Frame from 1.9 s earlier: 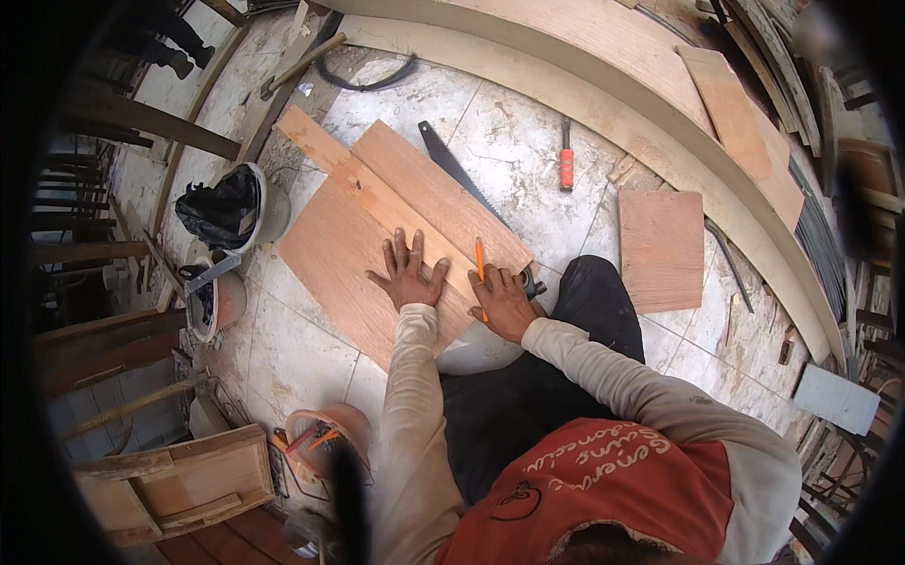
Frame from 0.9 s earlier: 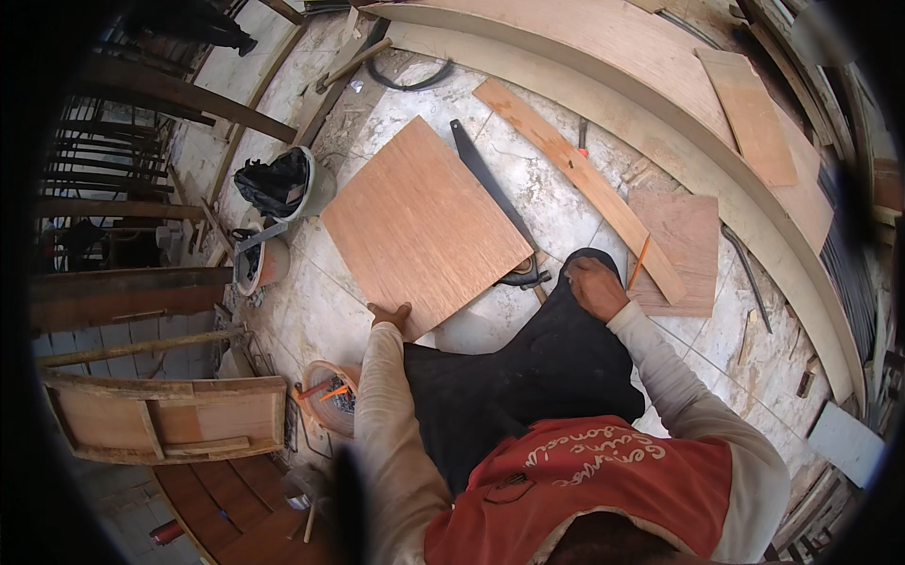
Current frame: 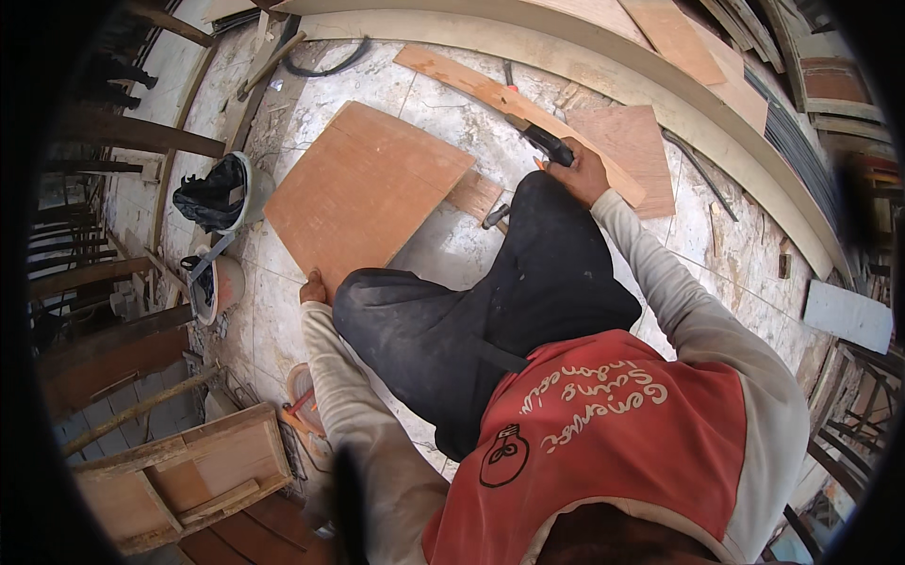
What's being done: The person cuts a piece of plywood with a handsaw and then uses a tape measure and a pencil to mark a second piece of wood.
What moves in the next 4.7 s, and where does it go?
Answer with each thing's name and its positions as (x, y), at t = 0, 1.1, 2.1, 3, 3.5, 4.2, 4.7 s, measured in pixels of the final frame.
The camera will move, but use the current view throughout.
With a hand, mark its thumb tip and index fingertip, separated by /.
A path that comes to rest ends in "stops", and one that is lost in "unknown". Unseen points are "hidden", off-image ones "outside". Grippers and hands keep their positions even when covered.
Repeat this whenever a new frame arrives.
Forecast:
handsaw with black handle: (530, 131) (489, 143) (344, 133) (320, 122) (311, 119) stops
left hand: (314, 265)/(324, 276) (361, 319)/(355, 326) (320, 243)/(307, 245) (303, 134)/(302, 148) stops
right hand: (546, 165)/(551, 149) (575, 210)/(571, 173) (408, 159)/(414, 130) (372, 139)/(370, 113) (356, 127)/(357, 105) (330, 129)/(330, 108) (339, 124)/(338, 103)

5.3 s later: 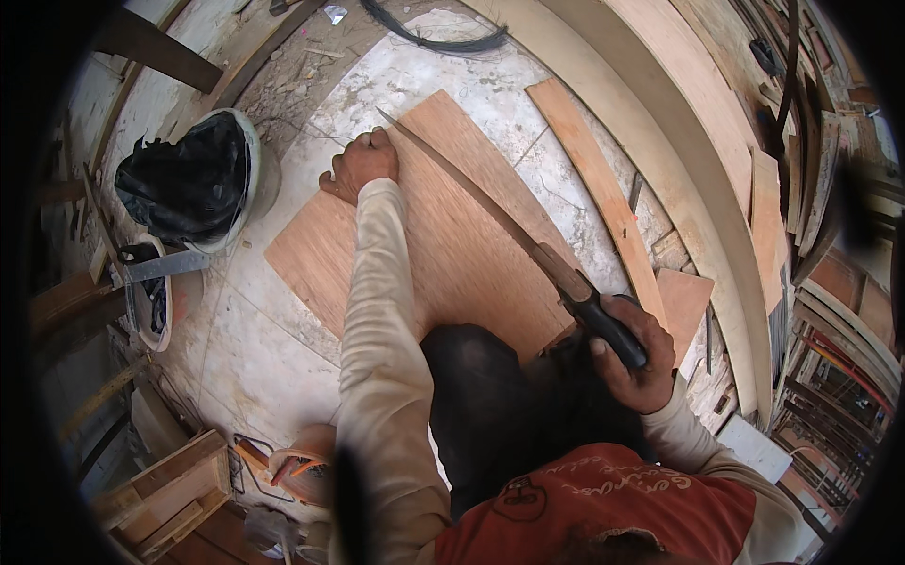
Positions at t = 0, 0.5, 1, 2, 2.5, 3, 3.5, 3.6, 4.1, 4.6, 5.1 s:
handsaw with black handle: (518, 236) (469, 175) (447, 135) (509, 237) (536, 268) (494, 228) (464, 161) (481, 197) (529, 264) (551, 284) (496, 224)
right hand: (576, 315)/(590, 272) (545, 278)/(556, 235) (505, 228)/(514, 188) (569, 321)/(577, 280) (593, 357)/(604, 320) (570, 320)/(580, 280) (532, 269)/(540, 231) (560, 303)/(566, 263) (601, 360)/(610, 323) (608, 371)/(618, 338) (577, 328)/(583, 293)

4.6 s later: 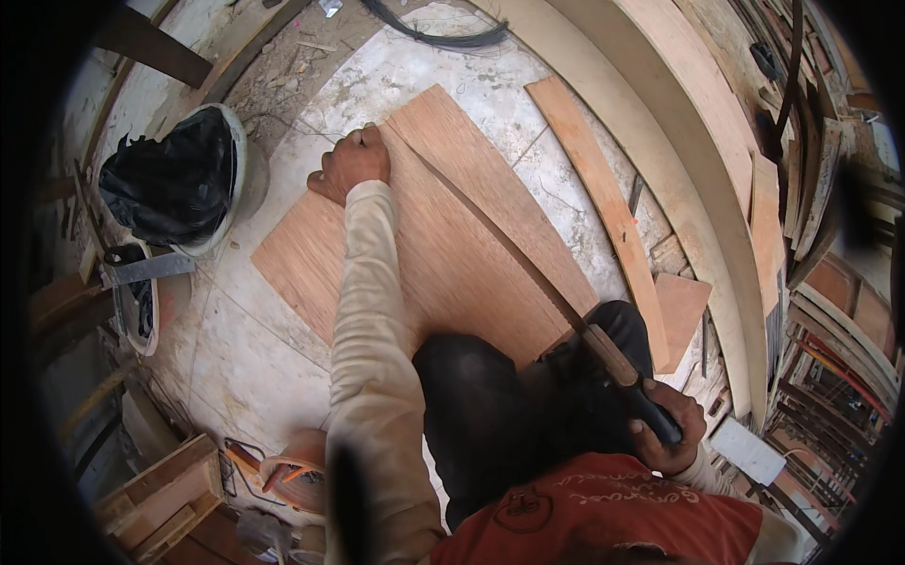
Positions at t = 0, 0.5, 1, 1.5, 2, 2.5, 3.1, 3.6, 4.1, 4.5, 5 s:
handsaw with black handle: (550, 291) (492, 228) (467, 180) (482, 224) (549, 294) (568, 310) (484, 216) (532, 278) (576, 324) (579, 324) (587, 328)
right hand: (609, 381)/(620, 347) (577, 337)/(584, 300) (535, 281)/(542, 243) (560, 323)/(568, 282) (614, 390)/(622, 360) (623, 409)/(637, 380) (544, 311)/(550, 271) (587, 359)/(595, 322) (639, 417)/(648, 393) (636, 413)/(645, 384) (643, 425)/(655, 401)

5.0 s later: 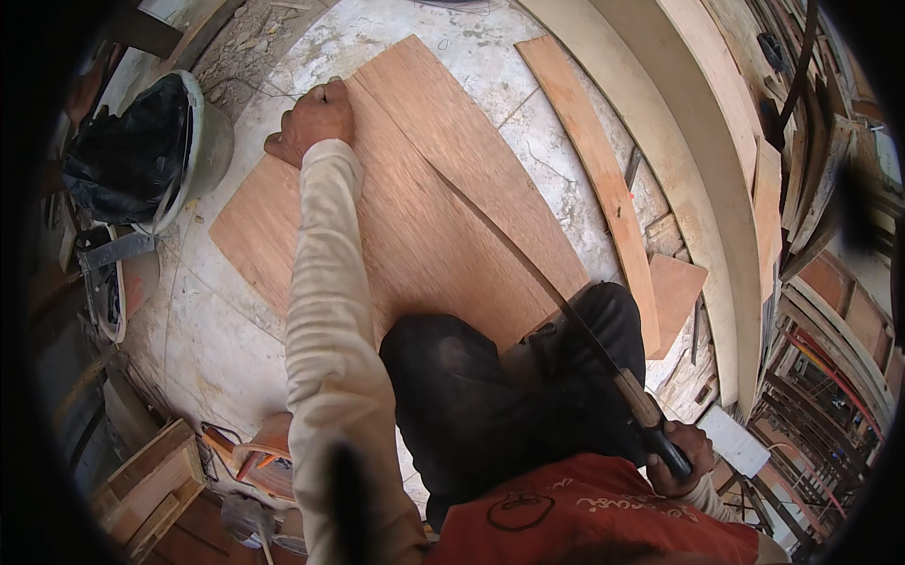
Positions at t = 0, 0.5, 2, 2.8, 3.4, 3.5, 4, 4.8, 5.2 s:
large plywood sheet: (393, 198) (394, 198) (359, 188) (377, 185) stops
handsaw with black handle: (573, 316) (526, 268) (471, 215) (542, 309) (484, 225) (547, 313) (573, 336) stops
left hand: (334, 88)/(331, 101) (335, 86)/(327, 96) (304, 280)/(288, 285) (361, 71)/(312, 56) (360, 65)/(329, 42) unknown
right hand: (634, 429)/(648, 404) (598, 380)/(611, 352) (512, 277)/(515, 232) (618, 403)/(615, 373) (563, 318)/(557, 280) (612, 397)/(608, 365) (651, 441)/(647, 416) (654, 448)/(648, 426) (644, 435)/(637, 413)

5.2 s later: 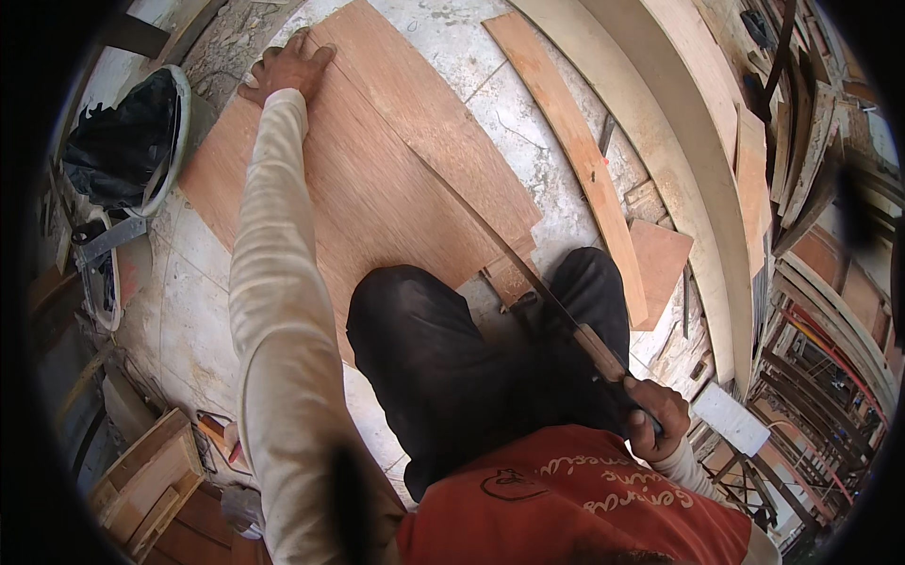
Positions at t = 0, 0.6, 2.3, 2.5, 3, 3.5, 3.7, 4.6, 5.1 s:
large plywood sheet: (355, 156) (360, 150) (359, 153) (351, 154) (360, 153) (333, 146) (331, 141) (343, 157) (334, 161)
handsaw with black handle: (544, 292) (505, 238) (503, 234) (525, 273) (494, 240) (475, 230) (495, 247) (488, 234) (507, 277)
right hand: (627, 394)/(618, 368) (590, 348)/(582, 319) (580, 331)/(573, 302) (607, 365)/(598, 341) (553, 314)/(546, 284) (513, 293)/(514, 254) (552, 315)/(546, 280) (553, 309)/(541, 279) (570, 347)/(559, 315)

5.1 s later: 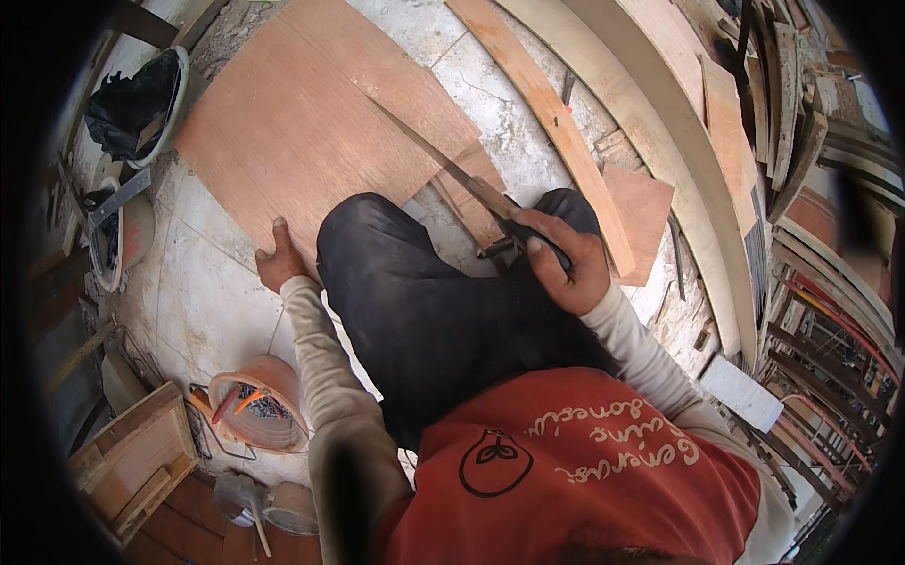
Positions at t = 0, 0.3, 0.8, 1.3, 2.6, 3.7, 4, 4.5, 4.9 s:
handsaw with black handle: (465, 179) (458, 157) (454, 152) (485, 201) (475, 185) (551, 266) (482, 190) (546, 256) (554, 256)
left hand: (280, 219)/(263, 255) (284, 213)/(269, 244) (284, 214)/(265, 245) (279, 221)/(262, 254) (282, 215)/(265, 247) (278, 216)/(260, 251) (274, 208)/(258, 238) (467, 99)/(437, 96) (450, 94)/(421, 98)
right hand: (535, 248)/(520, 216) (528, 222)/(511, 194) (512, 201)/(497, 174) (559, 271)/(540, 239) (537, 245)/(523, 212) (636, 365)/(623, 338) (533, 252)/(522, 220) (614, 352)/(606, 319) (628, 356)/(619, 321)

